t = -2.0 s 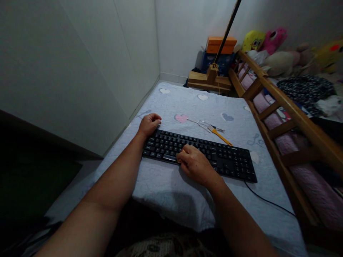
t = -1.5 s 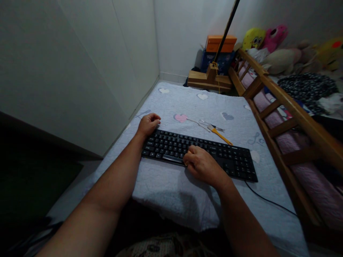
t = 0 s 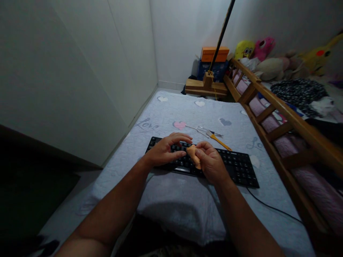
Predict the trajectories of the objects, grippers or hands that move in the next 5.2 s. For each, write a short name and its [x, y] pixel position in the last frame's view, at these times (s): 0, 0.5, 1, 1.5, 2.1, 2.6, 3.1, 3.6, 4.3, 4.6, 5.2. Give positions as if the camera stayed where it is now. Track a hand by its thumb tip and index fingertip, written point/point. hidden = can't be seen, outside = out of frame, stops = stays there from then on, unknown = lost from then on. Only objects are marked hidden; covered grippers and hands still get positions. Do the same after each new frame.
small orange cleaning cloth: [193, 156] [194, 158] [192, 156] [191, 156] [166, 137] [180, 134] [191, 143] [193, 145] [180, 143] [181, 144] [179, 142]
left hand: [186, 155]/[192, 144] [190, 155]/[189, 153] [191, 157]/[194, 147] [188, 151]/[189, 149] [167, 125]/[162, 127] [182, 136]/[182, 137] [189, 142]/[190, 144] [193, 145]/[192, 147] [179, 143]/[178, 144] [181, 143]/[181, 145] [178, 142]/[178, 144]
right hand: [195, 150]/[197, 149] [194, 149]/[192, 152] [194, 149]/[191, 151] [192, 152]/[189, 153] [206, 144]/[206, 144] [222, 148]/[218, 147] [224, 148]/[221, 147] [223, 148]/[220, 148] [247, 143]/[242, 144] [255, 145]/[254, 146] [248, 148]/[246, 149]

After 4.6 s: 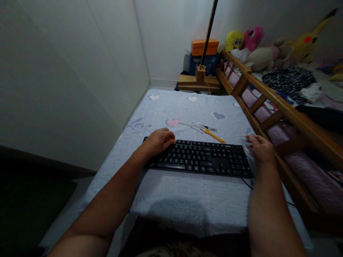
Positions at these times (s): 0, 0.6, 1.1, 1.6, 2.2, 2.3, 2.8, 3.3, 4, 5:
small orange cleaning cloth: [174, 141] [171, 140] [163, 140] [170, 140] [156, 139] [153, 139] [169, 139] [163, 138] [168, 140] [156, 138]
left hand: [173, 141]/[174, 142] [171, 141]/[171, 142] [163, 140]/[162, 141] [169, 139]/[170, 141] [155, 140]/[154, 141] [153, 139]/[152, 140] [169, 139]/[170, 140] [162, 139]/[161, 139] [168, 139]/[167, 139] [155, 140]/[153, 140]
right hand: [248, 136]/[246, 137] [241, 140]/[240, 141] [236, 142]/[236, 144] stops

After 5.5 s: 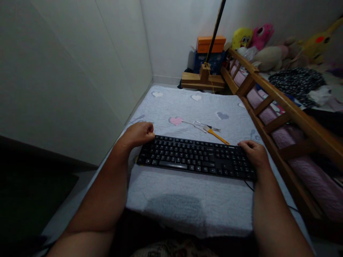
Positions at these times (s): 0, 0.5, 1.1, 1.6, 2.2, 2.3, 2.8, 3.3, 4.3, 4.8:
small orange cleaning cloth: [153, 134] [171, 139] [166, 137] [155, 135] [150, 135] [149, 134] [150, 135] [146, 135] [146, 133] [164, 141]
left hand: [153, 135]/[151, 135] [170, 139]/[169, 139] [166, 137]/[164, 137] [156, 134]/[154, 136] [151, 134]/[149, 134] [150, 134]/[149, 134] [152, 135]/[150, 135] [147, 135]/[145, 136] [147, 132]/[145, 133] [163, 142]/[163, 142]

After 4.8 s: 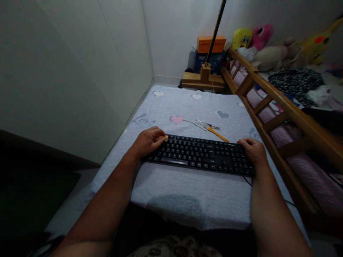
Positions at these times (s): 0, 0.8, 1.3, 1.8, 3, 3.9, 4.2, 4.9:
small orange cleaning cloth: [166, 138] [157, 135] [163, 138] [163, 143] [162, 149] [164, 142] [162, 145] [160, 141]
left hand: [165, 139]/[165, 139] [157, 135]/[155, 135] [163, 138]/[162, 139] [162, 143]/[161, 144] [162, 149]/[162, 150] [163, 143]/[163, 144] [161, 144]/[162, 145] [158, 140]/[161, 143]

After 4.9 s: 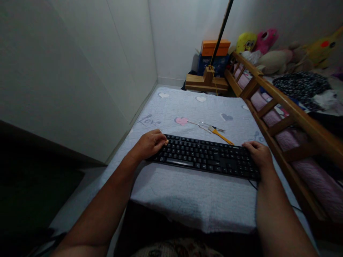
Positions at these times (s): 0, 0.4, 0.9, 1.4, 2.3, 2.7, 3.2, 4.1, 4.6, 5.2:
small orange cleaning cloth: [166, 142] [161, 145] [162, 138] [160, 141] [154, 142] [153, 135] [152, 141] [153, 143] [154, 137] [161, 142]
left hand: [164, 141]/[166, 144] [161, 144]/[161, 146] [161, 139]/[162, 140] [160, 140]/[159, 142] [157, 143]/[155, 143] [153, 136]/[153, 136] [154, 142]/[153, 142] [155, 144]/[154, 145] [155, 138]/[155, 138] [160, 142]/[162, 143]

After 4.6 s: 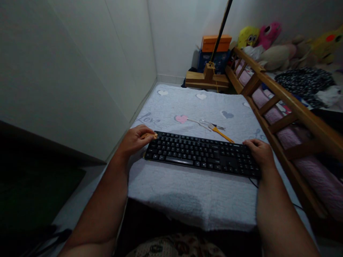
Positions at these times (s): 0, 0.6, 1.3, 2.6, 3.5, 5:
small orange cleaning cloth: [153, 136] [160, 141] [160, 139] [168, 141] [165, 142] [161, 156]
left hand: [154, 137]/[154, 136] [159, 141]/[161, 142] [159, 139]/[161, 140] [166, 141]/[168, 142] [165, 142]/[166, 142] [160, 155]/[161, 158]

